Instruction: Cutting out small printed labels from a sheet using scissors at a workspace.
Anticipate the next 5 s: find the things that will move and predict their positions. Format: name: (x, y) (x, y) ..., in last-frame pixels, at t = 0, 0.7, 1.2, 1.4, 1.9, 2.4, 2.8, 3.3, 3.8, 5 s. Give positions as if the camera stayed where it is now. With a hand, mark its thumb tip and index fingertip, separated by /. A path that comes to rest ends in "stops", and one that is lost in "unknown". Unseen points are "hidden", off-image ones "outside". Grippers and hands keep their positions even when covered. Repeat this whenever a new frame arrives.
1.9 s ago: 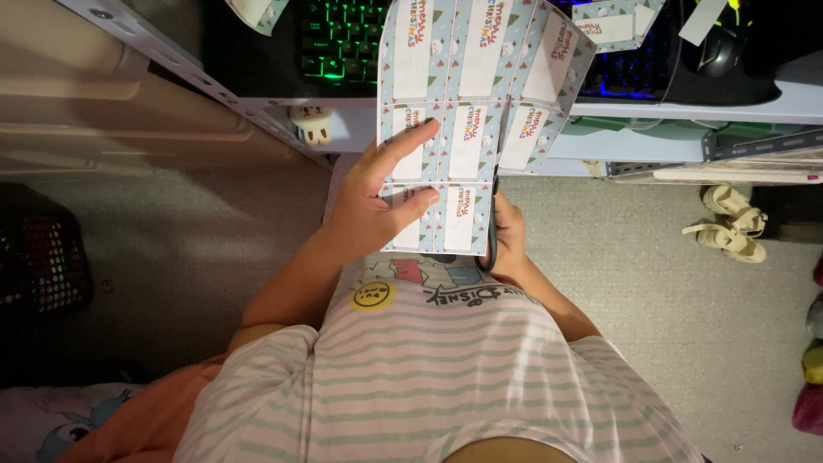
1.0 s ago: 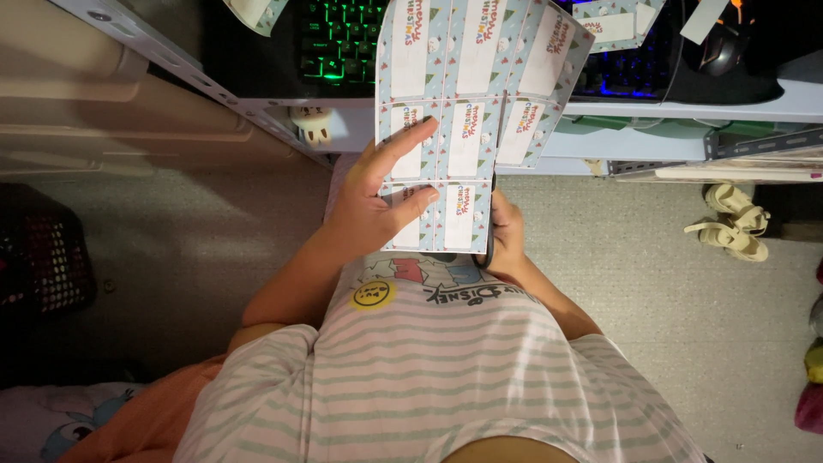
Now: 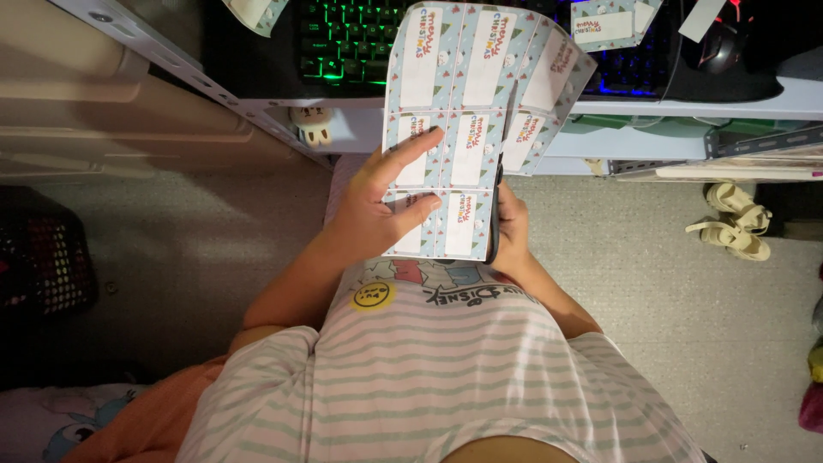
black-handled scissors: (499, 177) (502, 175) (503, 172) (503, 172) (484, 179) (502, 203) (479, 187) (481, 189) (467, 185) (457, 167)
large sheet of Christmas labels: (455, 134) (457, 135) (459, 137) (459, 137) (436, 150) (421, 161) (398, 140) (391, 128) (393, 159) (391, 153)
left hand: (435, 199)/(433, 135) (436, 203)/(437, 139) (437, 203)/(438, 140) (438, 203)/(440, 140) (441, 115)/(457, 80) (427, 85)/(483, 70) (401, 62)/(462, 43) (398, 68)/(453, 44) (409, 99)/(466, 69) (409, 96)/(454, 82)
right hand: (460, 211)/(463, 192) (462, 205)/(467, 189) (466, 201)/(469, 188) (469, 201)/(471, 188) (472, 209)/(461, 192) (479, 210)/(466, 192) (478, 228)/(463, 207) (477, 242)/(461, 216) (473, 234)/(453, 206) (456, 215)/(452, 204)

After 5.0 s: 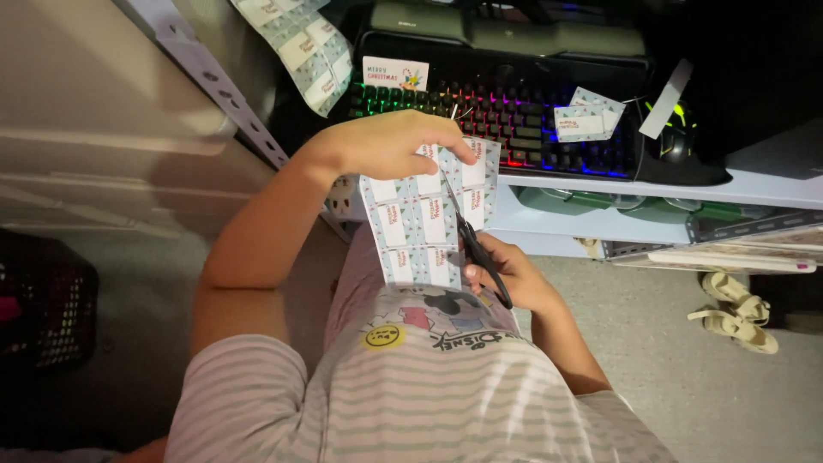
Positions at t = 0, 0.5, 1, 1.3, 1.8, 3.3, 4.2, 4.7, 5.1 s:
left hand: (432, 170)/(466, 162) (437, 159)/(473, 155) (440, 163)/(474, 155) (445, 164)/(483, 157) (435, 166)/(478, 154) (437, 175)/(481, 166) stops
right hand: (464, 271)/(461, 263) (466, 265)/(463, 253) (472, 259)/(466, 248) (472, 257)/(461, 241) (477, 274)/(456, 252) (450, 256)/(448, 219) (450, 258)/(445, 229) stops

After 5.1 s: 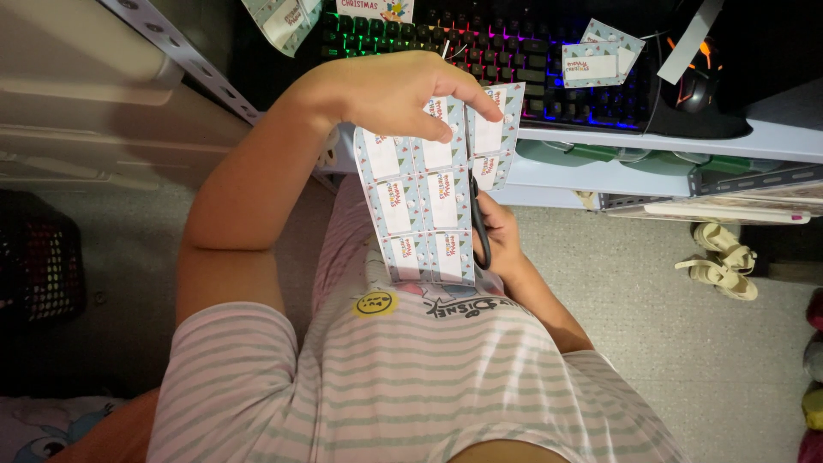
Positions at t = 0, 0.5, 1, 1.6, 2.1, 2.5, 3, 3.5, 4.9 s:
black-handled scissors: (473, 192) (475, 188) (477, 187) (475, 185) (489, 182) (480, 177) (478, 177) (595, 135) (481, 185)
large sheet of Christmas labels: (417, 195) (419, 200) (420, 200) (418, 200) (389, 84) (295, 16) (294, 35) stops
strip of two Christmas labels: hidden hidden (496, 145) (494, 146) hidden hidden hidden (479, 144) (402, 135)
left hand: (444, 131)/(496, 119) (448, 140)/(499, 126) (453, 138)/(501, 118) (454, 134)/(499, 116) (355, 56)/(386, 22) (213, 3)/outside (342, 32)/(307, 2) (455, 156)/(434, 113) (464, 161)/(438, 121)
right hand: (459, 224)/(451, 189) (458, 219)/(453, 188) (459, 219)/(453, 194) (459, 215)/(453, 195) (469, 215)/(468, 194) (462, 212)/(461, 190) (462, 208)/(463, 184) (509, 168)/(557, 129) (462, 258)/(447, 188)

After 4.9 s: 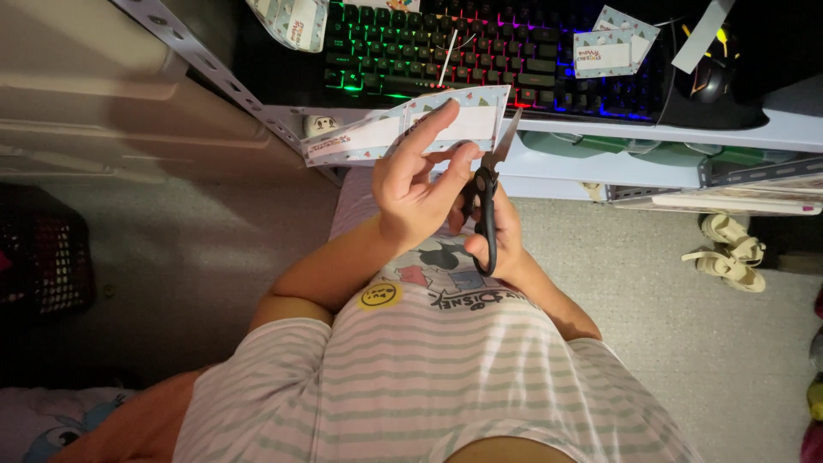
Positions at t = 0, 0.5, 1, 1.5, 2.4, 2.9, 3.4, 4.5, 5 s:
right hand: (468, 252)/(452, 180) (470, 248)/(455, 177) (472, 247)/(453, 179) (473, 244)/(453, 181) (474, 244)/(453, 177) (475, 245)/(455, 174) (478, 240)/(458, 172) stops

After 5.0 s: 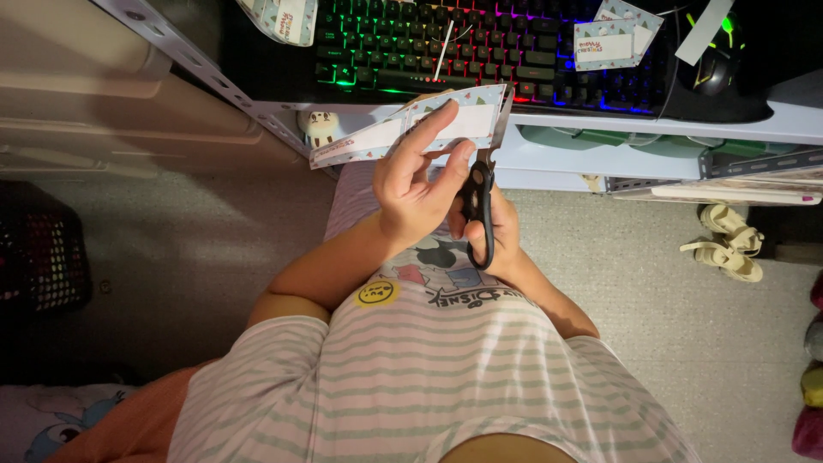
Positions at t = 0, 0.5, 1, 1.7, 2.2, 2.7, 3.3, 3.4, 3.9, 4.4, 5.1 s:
black-handled scissors: (482, 172) (480, 173) (478, 165) (437, 72) (515, 86) (598, 97) (478, 179) (468, 182) (469, 173) (475, 171) (476, 173)
strip of two Christmas labels: (404, 126) (402, 127) (403, 121) (353, 4) (431, 55) (507, 119) (458, 84) (459, 81) (475, 109) (480, 111) (482, 114)
left hand: (468, 150)/(445, 112) (468, 148)/(444, 112) (465, 139)/(441, 102) (411, 15)/outside (421, 108)/(412, 25) (449, 121)/(430, 67) (437, 114)/(421, 89) (438, 111)/(415, 82) (451, 131)/(432, 99) (456, 134)/(438, 106) (459, 137)/(439, 113)
right hand: (474, 235)/(452, 172) (470, 228)/(458, 164) (466, 219)/(445, 192) (426, 101)/(415, 111) (490, 129)/(478, 102) (510, 136)/(526, 124) (457, 228)/(452, 183) (451, 238)/(442, 186) (463, 234)/(442, 182) (470, 232)/(447, 182) (470, 231)/(448, 185)

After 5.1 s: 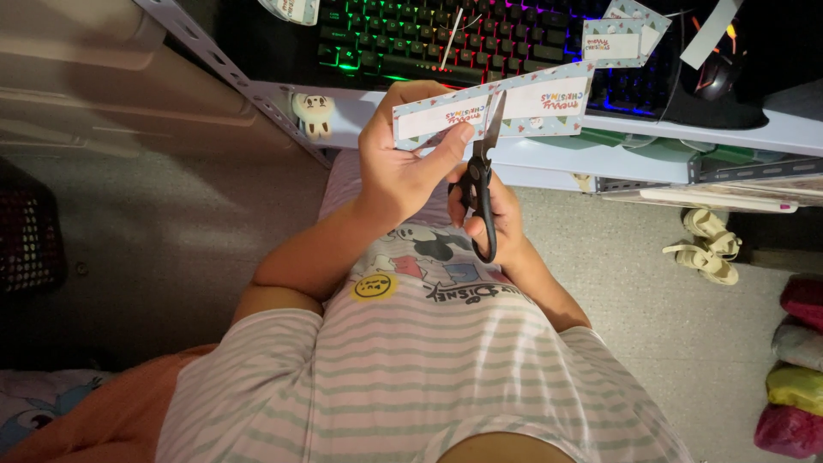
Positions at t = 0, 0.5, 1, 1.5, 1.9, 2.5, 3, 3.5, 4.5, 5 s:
strip of two Christmas labels: (492, 107) (493, 108) (492, 110) (489, 108) (486, 107) (490, 103) (464, 121) (465, 124) stops
left hand: (467, 129)/(447, 103) (463, 130)/(442, 102) (463, 129)/(442, 106) (461, 128)/(439, 104) (460, 128)/(438, 101) (451, 130)/(431, 71) (442, 110)/(482, 103) (446, 115)/(483, 106) (446, 115)/(483, 111) (452, 120)/(486, 116)
right hand: (472, 226)/(450, 179) (470, 224)/(451, 182) (469, 222)/(452, 183) (466, 220)/(452, 183) (465, 219)/(451, 184) (467, 214)/(455, 182) (463, 226)/(451, 195) (463, 224)/(452, 195) (458, 219)/(451, 191) (463, 219)/(449, 186)

